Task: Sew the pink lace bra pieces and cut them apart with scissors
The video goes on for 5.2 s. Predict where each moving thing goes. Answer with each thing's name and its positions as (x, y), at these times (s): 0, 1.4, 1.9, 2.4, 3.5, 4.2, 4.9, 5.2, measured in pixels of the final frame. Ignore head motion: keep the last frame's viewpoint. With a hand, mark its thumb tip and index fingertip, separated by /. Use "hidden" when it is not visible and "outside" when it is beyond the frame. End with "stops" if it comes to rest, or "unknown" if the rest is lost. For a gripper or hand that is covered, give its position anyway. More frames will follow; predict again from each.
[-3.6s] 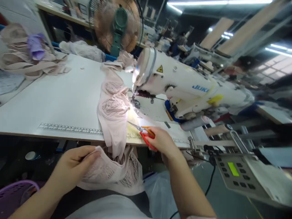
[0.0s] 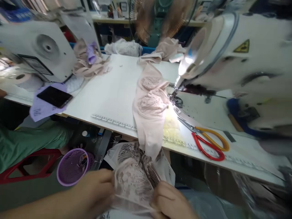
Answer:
red and orange handled scissors: (197, 132) (197, 132) (197, 132) (197, 132) (197, 132) (189, 171) (156, 172) (156, 173)
pink lace bra piece: (133, 182) (127, 166) (133, 162) (150, 179) (154, 178) (142, 172) (137, 176) (136, 176)
right hand: (153, 210)/outside (155, 192)/(156, 185) (160, 188)/(158, 187) (161, 189)/(161, 181) (170, 158)/(167, 156) (181, 184)/(178, 172) (153, 206)/(165, 184) (150, 191)/(164, 186)

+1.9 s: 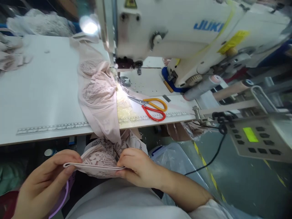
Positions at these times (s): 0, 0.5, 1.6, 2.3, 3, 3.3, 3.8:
red and orange handled scissors: (145, 104) (145, 104) (145, 104) (142, 143) (117, 160) (118, 160) (121, 158)
pink lace bra piece: (100, 161) (120, 166) (122, 163) (112, 165) (108, 171) stops
left hand: (76, 162)/(77, 165) (98, 158)/(99, 143) (107, 152)/(101, 163) (93, 150)/(88, 157) (94, 156)/(88, 161) stops
right hand: (116, 174)/(119, 173) (116, 175)/(119, 166) (115, 143)/(115, 142) (137, 157)/(135, 149) (114, 193)/(127, 164) (112, 181)/(128, 166) (112, 170)/(125, 165)

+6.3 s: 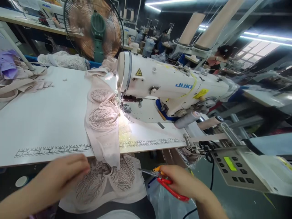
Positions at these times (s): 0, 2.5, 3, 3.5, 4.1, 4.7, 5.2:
red and orange handled scissors: (160, 176) (127, 195) (115, 174) (111, 165) (104, 166) (125, 167) (121, 199)
pink lace bra piece: (103, 116) hidden (97, 197) (109, 198) (108, 199) (105, 196) (96, 199)
right hand: (166, 179)/(168, 180) (130, 204)/(130, 197) (118, 184)/(126, 175) (116, 182)/(122, 171) (110, 179)/(119, 170) (115, 189)/(126, 173) outside/(129, 209)

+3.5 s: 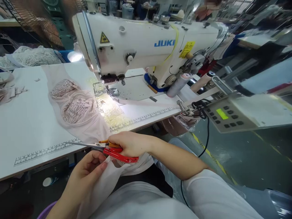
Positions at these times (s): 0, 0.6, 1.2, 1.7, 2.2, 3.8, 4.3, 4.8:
red and orange handled scissors: (106, 148) (97, 152) (119, 147) (126, 173) (123, 174) (115, 169) (123, 166) (125, 165)
pink lace bra piece: (109, 175) (108, 175) (103, 173) (97, 178) (94, 181) (82, 163) (91, 177) (95, 174)
left hand: (106, 163)/(104, 162) (105, 160)/(104, 160) (102, 159)/(102, 163) (105, 160)/(104, 169) (106, 162)/(100, 172) (104, 171)/(106, 180) unknown
right hand: (114, 161)/(117, 151) (107, 160)/(112, 150) (113, 166)/(121, 151) (126, 194)/(134, 177) (119, 189)/(130, 178) (116, 176)/(124, 168) (124, 169)/(132, 164) (127, 168)/(135, 163)

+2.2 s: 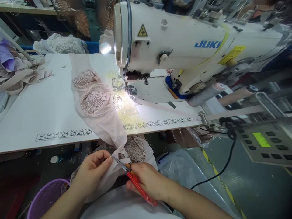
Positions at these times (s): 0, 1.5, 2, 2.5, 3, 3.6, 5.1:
red and orange handled scissors: (129, 173) (123, 167) (133, 166) (135, 167) (138, 167) (152, 167) (137, 162)
pink lace bra piece: (106, 176) (96, 155) (102, 172) (105, 172) (107, 170) (124, 175) (114, 161)
left hand: (117, 158)/(109, 166) (112, 166)/(113, 175) unknown
right hand: (124, 187)/(136, 180) (123, 174)/(134, 169) (133, 170)/(142, 167) (136, 170)/(146, 168) (140, 170)/(148, 167) (144, 170)/(155, 169) (127, 172)/(131, 159)

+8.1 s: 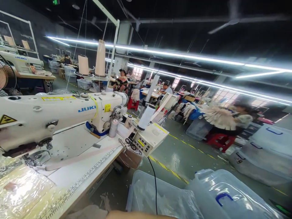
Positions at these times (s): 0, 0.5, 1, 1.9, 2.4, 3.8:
red and orange handled scissors: hidden (91, 208) outside outside outside outside

